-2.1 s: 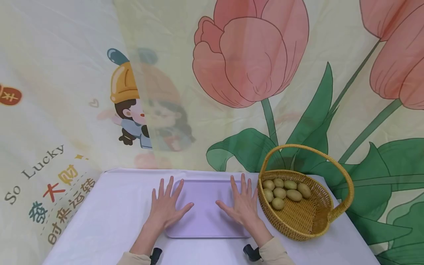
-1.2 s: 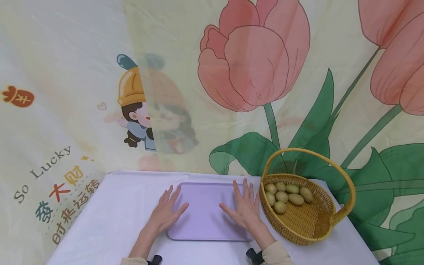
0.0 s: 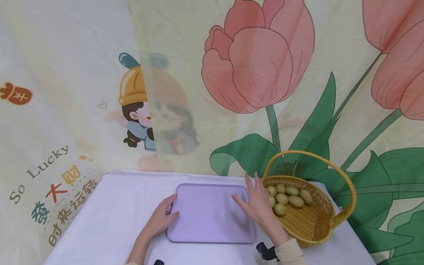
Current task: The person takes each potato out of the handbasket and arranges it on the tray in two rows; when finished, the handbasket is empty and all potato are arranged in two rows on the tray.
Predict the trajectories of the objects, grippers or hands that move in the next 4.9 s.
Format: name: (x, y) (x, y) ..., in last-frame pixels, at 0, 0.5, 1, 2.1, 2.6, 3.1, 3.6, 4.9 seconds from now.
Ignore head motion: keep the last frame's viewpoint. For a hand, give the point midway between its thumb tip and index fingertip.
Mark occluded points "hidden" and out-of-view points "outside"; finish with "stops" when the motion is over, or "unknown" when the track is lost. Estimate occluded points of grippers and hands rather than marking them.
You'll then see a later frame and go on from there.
small round potato: (280, 210) (280, 210) (280, 210) (279, 207) (283, 205) (269, 186) (223, 189) (192, 194)
right hand: (239, 184) (268, 180) (281, 190) (281, 209) (283, 204) (268, 187) (221, 190) (190, 195)

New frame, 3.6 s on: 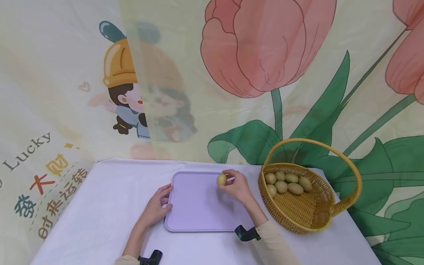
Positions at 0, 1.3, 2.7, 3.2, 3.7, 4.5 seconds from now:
small round potato: (222, 180) (190, 184) stops
right hand: (220, 181) (188, 186) (197, 178) (243, 168) (271, 185) (273, 188)

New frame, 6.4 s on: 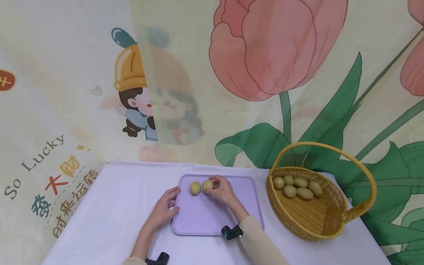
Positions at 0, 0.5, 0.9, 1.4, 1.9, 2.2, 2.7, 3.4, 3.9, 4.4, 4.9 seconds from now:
small round potato: (290, 191) (290, 191) (290, 191) (290, 191) (290, 191) (288, 192) (287, 192) (280, 180) (244, 182) (228, 185) (222, 189)
right hand: (206, 186) (205, 187) (219, 181) (275, 177) (290, 190) (289, 192) (288, 191) (280, 181) (244, 183) (226, 187) (221, 190)

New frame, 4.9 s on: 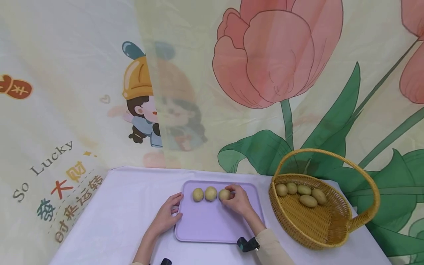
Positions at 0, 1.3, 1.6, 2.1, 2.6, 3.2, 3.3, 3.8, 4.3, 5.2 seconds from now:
small round potato: (282, 190) (282, 190) (282, 190) (282, 190) (279, 191) (281, 185) (278, 186) (247, 188) (239, 195) (237, 197)
right hand: (223, 197) (266, 178) (286, 183) (282, 190) (281, 192) (281, 186) (279, 185) (248, 189) (240, 195) (236, 197)

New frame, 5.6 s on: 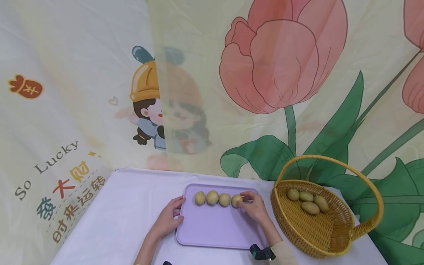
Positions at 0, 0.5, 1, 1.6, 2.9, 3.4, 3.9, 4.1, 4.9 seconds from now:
oblong potato: (310, 208) (310, 208) (310, 208) (310, 208) (308, 209) (308, 211) (307, 214) (307, 214) (299, 207)
right hand: (238, 201) (238, 199) (242, 195) (276, 184) (310, 200) unknown

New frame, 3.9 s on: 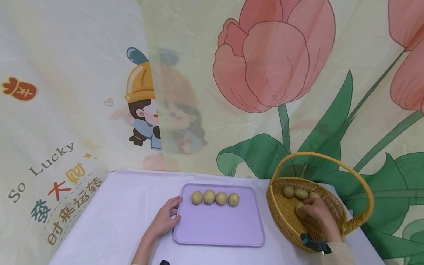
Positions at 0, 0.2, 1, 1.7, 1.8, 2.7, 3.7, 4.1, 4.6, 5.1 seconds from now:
oblong potato: (301, 211) (301, 211) (294, 204) (286, 195) (282, 193) (225, 203) (197, 216) stops
right hand: (301, 207) (300, 207) (295, 199) (286, 192) (283, 191) (225, 202) (196, 214) stops

